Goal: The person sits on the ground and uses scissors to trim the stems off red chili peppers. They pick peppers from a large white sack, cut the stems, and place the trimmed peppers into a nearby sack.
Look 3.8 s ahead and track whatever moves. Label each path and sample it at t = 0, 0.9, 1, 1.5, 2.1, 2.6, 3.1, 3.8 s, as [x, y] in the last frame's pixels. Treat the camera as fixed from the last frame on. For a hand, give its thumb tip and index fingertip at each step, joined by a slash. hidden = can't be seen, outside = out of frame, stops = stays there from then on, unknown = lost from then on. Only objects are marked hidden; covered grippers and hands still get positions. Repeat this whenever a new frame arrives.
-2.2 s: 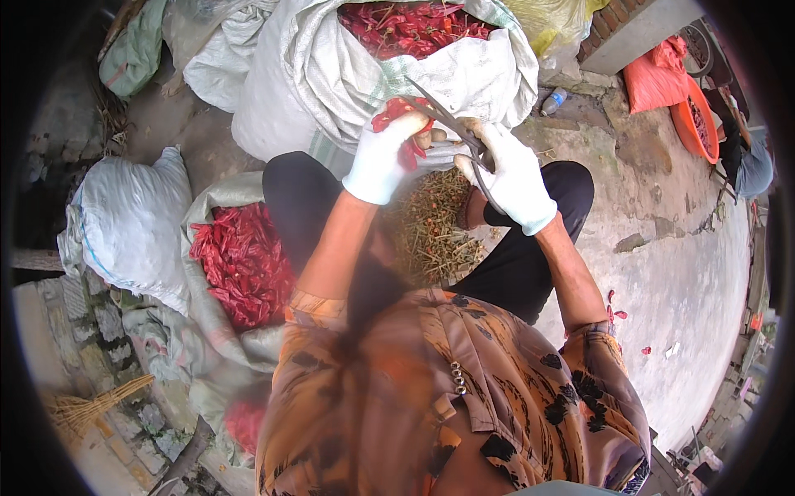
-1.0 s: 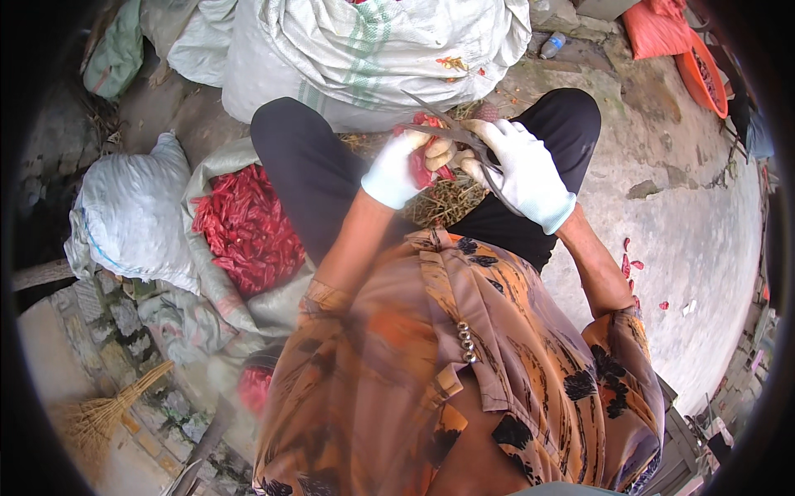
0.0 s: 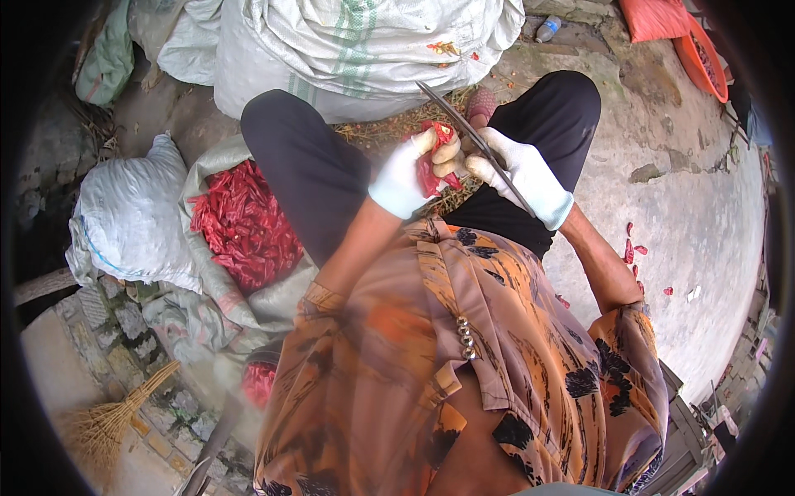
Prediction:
black metal scissors: [478, 141] outside outside stops
red chili pepper: hidden hidden hidden hidden outside outside [246, 55] hidden
left hand: [428, 128]/[443, 142] [378, 16]/[365, 1] [378, 39]/[369, 33] [352, 9]/[350, 3] outside outside [255, 61]/[250, 51] outside
right hand: [468, 164]/[478, 149] outside outside outside outside outside outside outside

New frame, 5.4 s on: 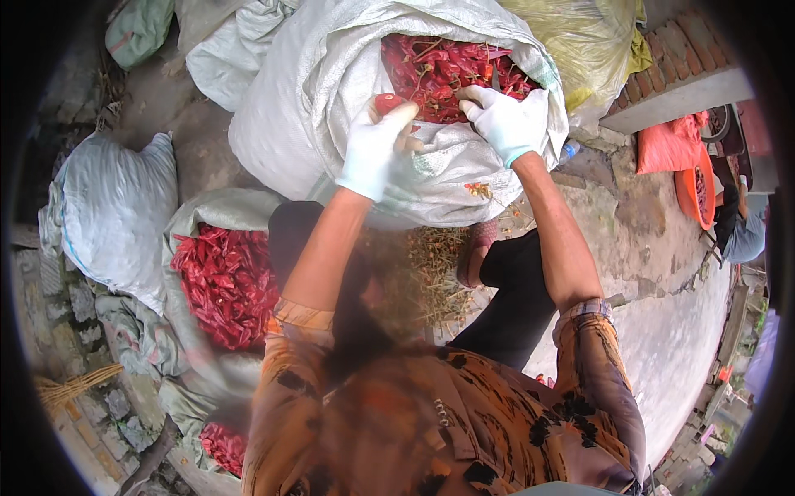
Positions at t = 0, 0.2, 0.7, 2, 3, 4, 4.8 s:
bunch of red chili peppers: [390, 105] [389, 108] [406, 112] [413, 113] [398, 131] [410, 122] [426, 140]
left hand: [414, 107]/[408, 112] [417, 102]/[414, 110] [427, 110]/[427, 100] [442, 115]/[445, 118] [404, 137]/[406, 124] [435, 121]/[436, 105] [444, 144]/[448, 138]
right hand: [456, 114]/[457, 109] [451, 96]/[452, 89] [453, 95]/[452, 89] [458, 94]/[451, 92] [426, 100]/[428, 92] [454, 113]/[435, 100] [474, 107]/[456, 113]

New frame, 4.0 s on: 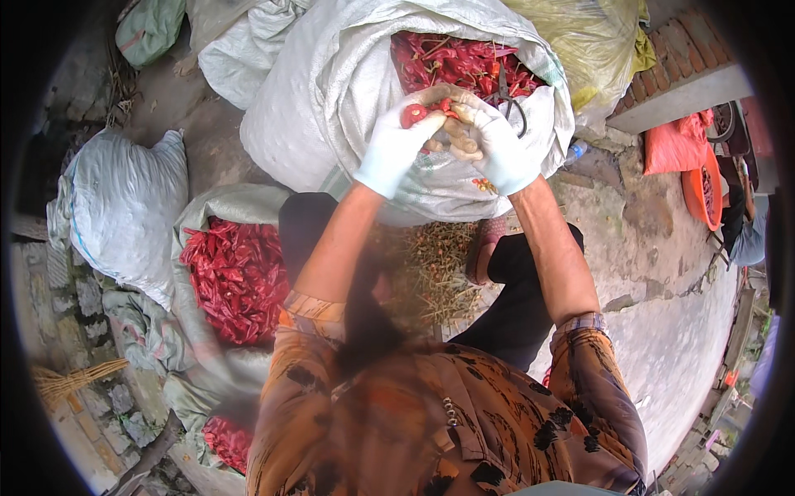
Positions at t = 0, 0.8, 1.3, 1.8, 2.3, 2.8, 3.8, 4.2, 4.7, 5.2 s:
bunch of red chili peppers: [416, 115] [432, 132] [411, 130] [411, 127] [412, 128] [415, 128] [413, 130] [411, 128] [403, 125] [376, 109]
left hand: [440, 114]/[442, 98] [449, 135]/[454, 130] [433, 138]/[438, 128] [430, 131]/[434, 121] [431, 131]/[434, 122] [434, 132]/[437, 125] [433, 133]/[437, 126] [432, 131]/[436, 123] [423, 123]/[427, 117] [417, 112]/[411, 101]
right hand: [459, 106]/[441, 95] [478, 99]/[461, 106] [470, 143]/[469, 150] [450, 135]/[447, 121] [451, 133]/[447, 129] [457, 130]/[447, 130] [454, 137]/[445, 131] [455, 134]/[446, 129] [456, 132]/[448, 130] [440, 104]/[440, 100]

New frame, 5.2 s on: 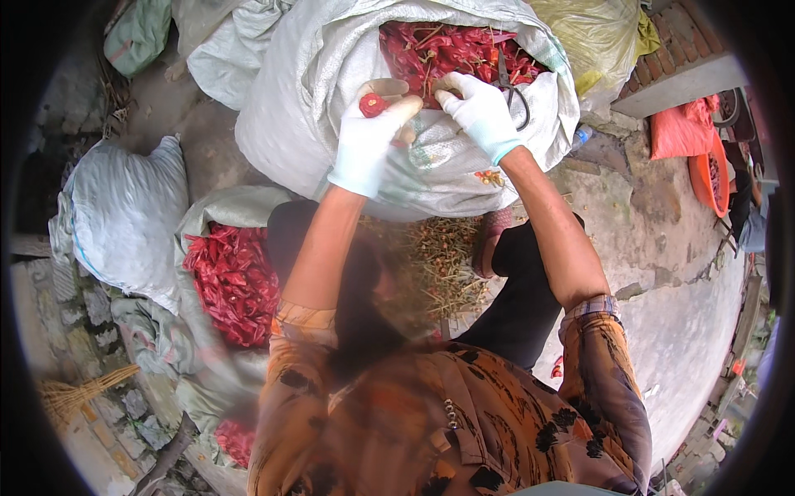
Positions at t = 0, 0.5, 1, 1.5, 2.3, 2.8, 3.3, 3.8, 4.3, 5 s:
bunch of red chili peppers: [373, 105] [367, 112] [401, 112] [428, 109] [427, 126] [355, 107] [363, 108] [419, 105] [435, 124] [412, 118]
left hand: [415, 107]/[409, 95] [390, 110]/[393, 102] [417, 105]/[406, 71] [451, 116]/[436, 96] [448, 132]/[453, 132] [384, 106]/[385, 101] [390, 103]/[390, 92] [442, 113]/[432, 89] [462, 135]/[454, 118] [437, 123]/[437, 110]
right hand: [440, 96]/[441, 91] [420, 101]/[421, 93] [447, 91]/[445, 73] [458, 96]/[451, 85] [459, 99]/[437, 97] [453, 145]/[455, 160] [426, 69]/[432, 62] [459, 85]/[446, 86] [459, 108]/[457, 127] [464, 150]/[457, 153]

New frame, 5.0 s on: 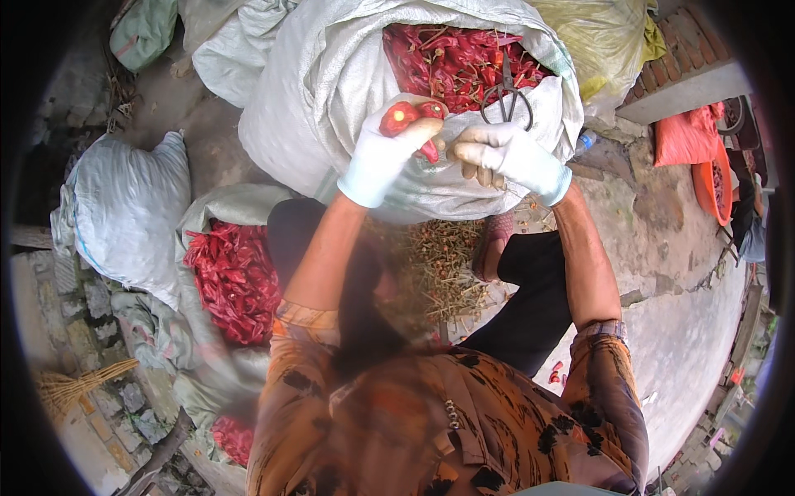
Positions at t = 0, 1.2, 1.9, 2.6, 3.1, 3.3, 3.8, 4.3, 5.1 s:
bunch of red chili peppers: [410, 120] [429, 134] [402, 111] [435, 103] [441, 120] [440, 125] [391, 104] [396, 106] [389, 105]
left hand: [435, 125]/[436, 112] [452, 146]/[449, 131] [431, 104]/[434, 100] [464, 112]/[453, 92] [461, 127]/[463, 117] [453, 123]/[457, 121] [415, 108]/[411, 105] [421, 105]/[420, 101] [408, 94]/[413, 92]
right hand: [462, 153]/[455, 155] [464, 132]/[456, 131] [464, 71]/[473, 62] [469, 92]/[466, 84] [477, 88]/[459, 90] [492, 78]/[472, 83] [478, 90]/[483, 84] [452, 70]/[460, 58] [469, 64]/[462, 60]

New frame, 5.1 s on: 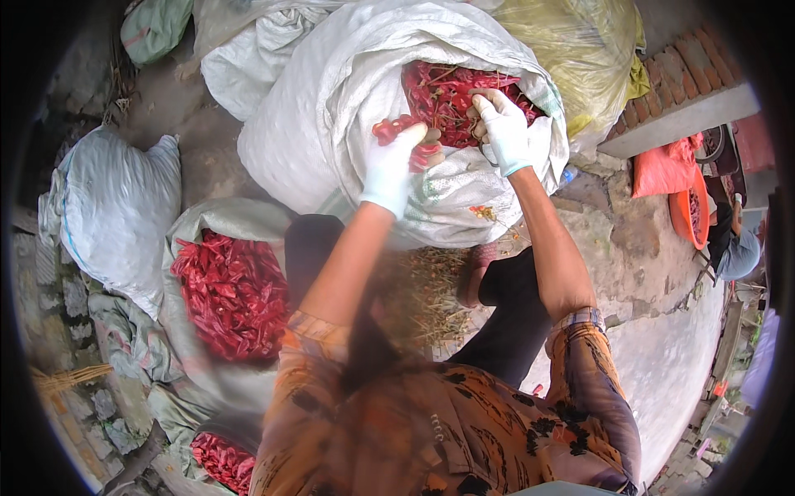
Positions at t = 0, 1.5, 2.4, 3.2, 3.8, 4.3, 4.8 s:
bunch of red chili peppers: [402, 134] [422, 147] [439, 155] [364, 155] hidden hidden hidden
red chili pepper: hidden hidden hidden hidden hidden [495, 93] [448, 127]
left hand: [422, 126]/[425, 123] [449, 152]/[451, 142] [456, 162]/[462, 149] [385, 156]/[388, 134] [312, 184]/[302, 158] [448, 132]/[452, 133] [442, 110]/[447, 106]
right hand: [477, 102]/[470, 98] [463, 138]/[459, 132] [477, 150]/[466, 137] [453, 220]/[451, 227] [467, 97]/[478, 97] [500, 94]/[499, 92] [457, 136]/[454, 132]

